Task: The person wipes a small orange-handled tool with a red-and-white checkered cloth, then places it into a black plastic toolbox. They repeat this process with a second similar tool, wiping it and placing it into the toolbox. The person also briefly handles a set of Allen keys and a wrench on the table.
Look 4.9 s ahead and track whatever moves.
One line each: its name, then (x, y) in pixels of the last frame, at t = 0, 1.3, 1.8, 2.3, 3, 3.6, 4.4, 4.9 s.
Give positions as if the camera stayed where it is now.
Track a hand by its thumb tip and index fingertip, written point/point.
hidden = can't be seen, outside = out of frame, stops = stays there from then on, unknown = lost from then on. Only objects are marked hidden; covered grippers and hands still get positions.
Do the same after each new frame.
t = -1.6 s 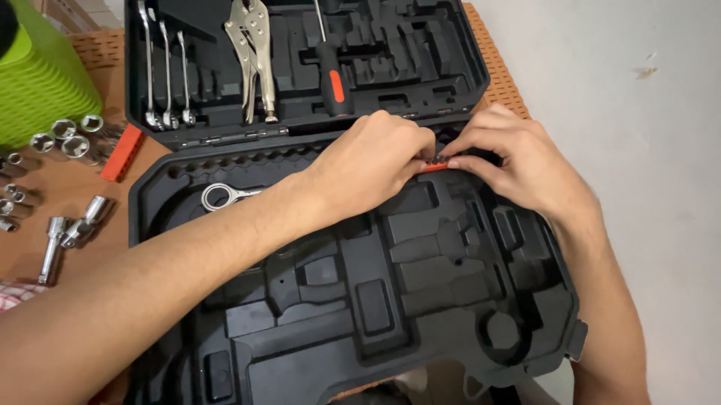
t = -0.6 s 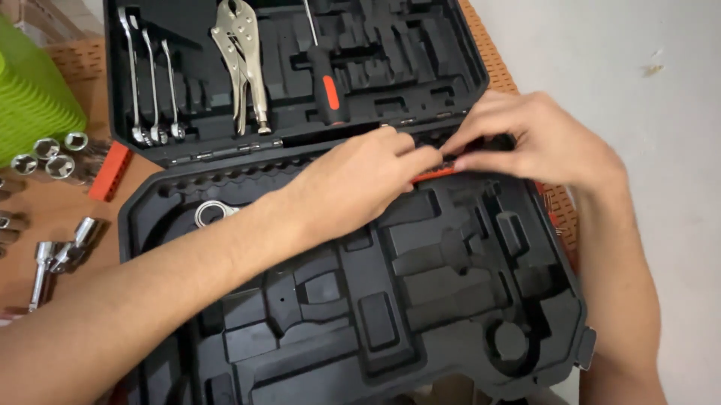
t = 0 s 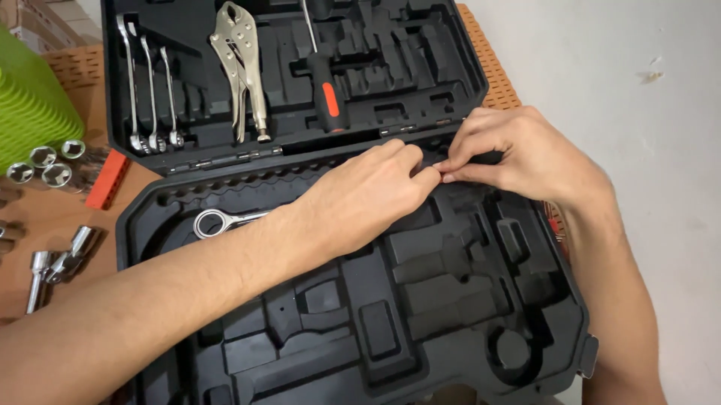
orange screwdriver bit holder: (442, 172) (422, 187) stops
orange screwdriver bit holder: (105, 179) (105, 179) (105, 179) (109, 167) outside (39, 331) (322, 364) (380, 292)
left hand: (385, 181)/(408, 188) (357, 165)/(300, 166) outside (118, 196)/(88, 198) outside (17, 355)/outside outside/(297, 384) (291, 352)/(300, 345)
right hand: (444, 182)/(442, 175) (554, 31)/(545, 86) (484, 78)/(473, 63) (493, 65)/(486, 60) (477, 89)/(465, 75) (485, 79)/(479, 69) (475, 280)/(430, 228) (418, 276)/(408, 258)

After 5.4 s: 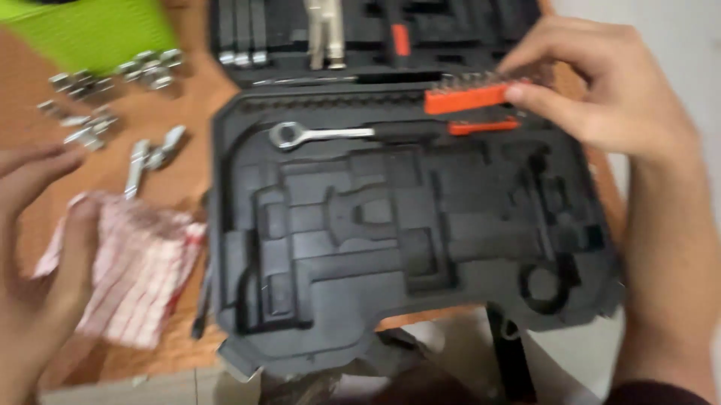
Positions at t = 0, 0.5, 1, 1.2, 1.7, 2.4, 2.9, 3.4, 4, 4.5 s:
orange screwdriver bit holder: (473, 97) (126, 248) outside outside (21, 180) (306, 168) (295, 211) (226, 256) (160, 255) (117, 242)
red-and-white checkered cloth: (130, 268) (130, 268) (82, 254) (45, 264) outside (444, 95) (410, 202) stops
left hand: (73, 197)/(66, 158) (122, 271)/(125, 239) outside outside (35, 185)/(62, 155) (297, 191)/(306, 159) (290, 227)/(301, 187) (216, 271)/(211, 218) (152, 287)/(140, 226) (120, 260)/(87, 213)
right hand: (504, 90)/(505, 77) (151, 245)/(141, 227) (114, 333)/(105, 295) (58, 328)/(10, 306) outside (450, 93)/(456, 48) (569, 71)/(562, 62) (590, 197)/(596, 193) (583, 197)/(593, 178) (582, 200)/(593, 170)

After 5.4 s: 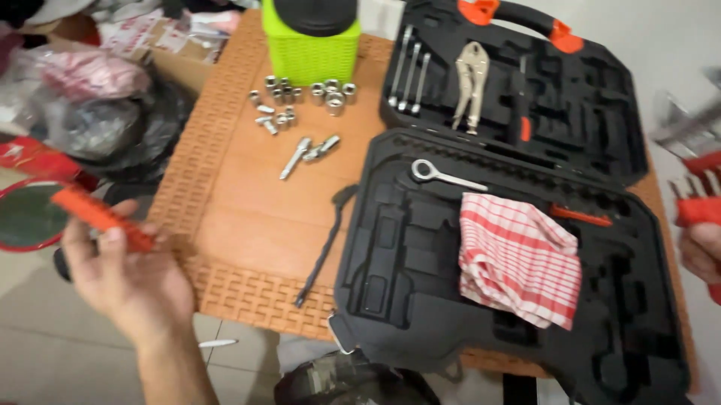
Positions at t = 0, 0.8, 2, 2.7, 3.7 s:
orange screwdriver bit holder: (104, 219) (150, 210) (172, 209) stops
Allen key set and adjustable wrench: (699, 197) (252, 187) (242, 215) (240, 209) (241, 207)
left hand: (121, 229)/(85, 208) (161, 221)/(137, 203) (180, 222)/(160, 204) stops
right hand: (667, 218)/(688, 250) (250, 191)/(261, 188) (243, 215)/(262, 226) (240, 209)/(260, 222) (239, 210)/(278, 208)

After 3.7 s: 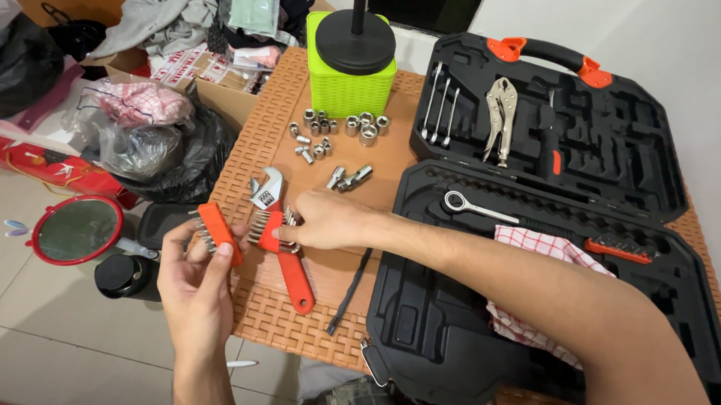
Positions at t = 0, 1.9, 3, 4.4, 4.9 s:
orange screwdriver bit holder: (219, 234) (216, 231) (214, 232) (213, 236) (216, 249)
left hand: (225, 247)/(206, 225) (224, 245)/(206, 222) (221, 247)/(202, 223) (221, 251)/(197, 229) (228, 261)/(193, 235)

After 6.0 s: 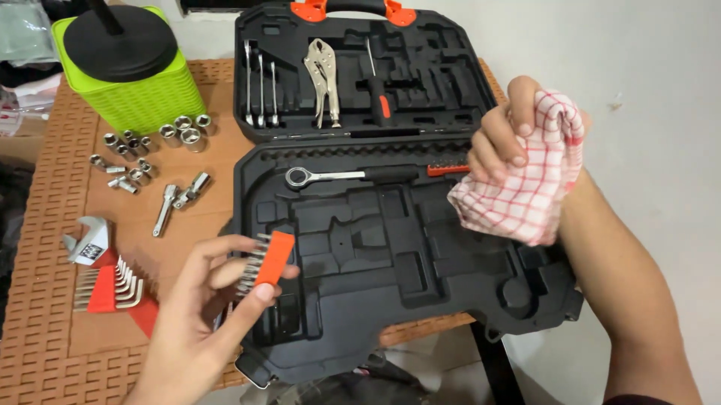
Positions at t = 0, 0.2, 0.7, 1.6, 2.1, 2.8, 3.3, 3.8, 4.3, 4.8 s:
orange screwdriver bit holder: (270, 264) (281, 240) (287, 194) (292, 203) (290, 198) (323, 209) (310, 222) (309, 218) (318, 214) (327, 209)
red-and-white checkered cloth: (520, 174) (512, 179) (383, 207) (369, 197) (368, 211) (378, 175) (353, 212) (372, 198) (359, 207) (388, 172)
left hand: (267, 288)/(257, 251) (276, 269)/(268, 230) (281, 215)/(272, 189) (287, 220)/(283, 192) (286, 219)/(281, 192) (320, 218)/(324, 197) (321, 232)/(324, 218) (319, 220)/(321, 203) (322, 228)/(323, 208) (325, 228)/(323, 211)
right hand: (568, 128)/(525, 138) (477, 138)/(452, 125) (386, 247)/(378, 169) (404, 206)/(394, 195) (407, 212)/(369, 209) (387, 170)/(373, 145) (363, 232)/(341, 228) (390, 211)/(364, 196) (368, 225)/(348, 210) (397, 196)/(379, 166)

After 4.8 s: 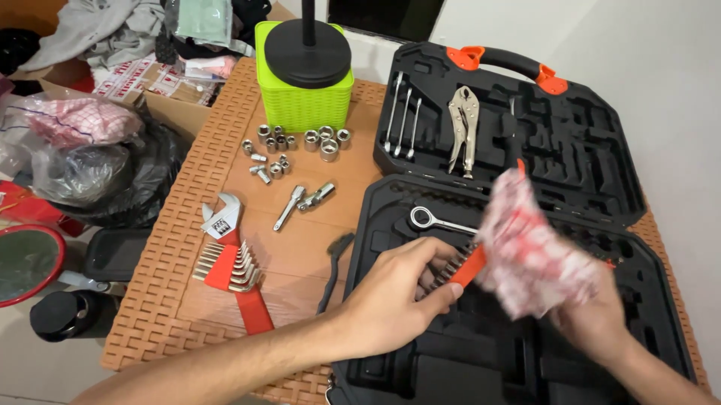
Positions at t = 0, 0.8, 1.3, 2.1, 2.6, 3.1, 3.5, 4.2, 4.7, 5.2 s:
orange screwdriver bit holder: (464, 271) (447, 286) (458, 278) (460, 264) (447, 296) (462, 264) (464, 269) (464, 274) (485, 273) (559, 305)
red-and-white checkered cloth: (532, 250) (497, 278) (516, 259) (557, 221) (496, 283) (551, 233) (536, 239) (500, 281) (540, 265) (514, 318)
left hand: (458, 290)/(457, 270) (461, 292)/(459, 276) (459, 289)/(461, 271) (455, 276)/(458, 257) (454, 292)/(463, 281) (460, 273)/(472, 257) (466, 279)/(471, 260) (472, 285)/(453, 272) (493, 283)/(486, 262) (535, 318)/(538, 299)
right hand: (541, 282)/(518, 238) (511, 296)/(491, 268) (528, 283)/(515, 243) (554, 258)/(554, 201) (510, 304)/(491, 274) (560, 266)/(557, 215) (573, 236)/(531, 196) (498, 338)/(503, 275) (596, 260)/(539, 212) (527, 287)/(484, 274)

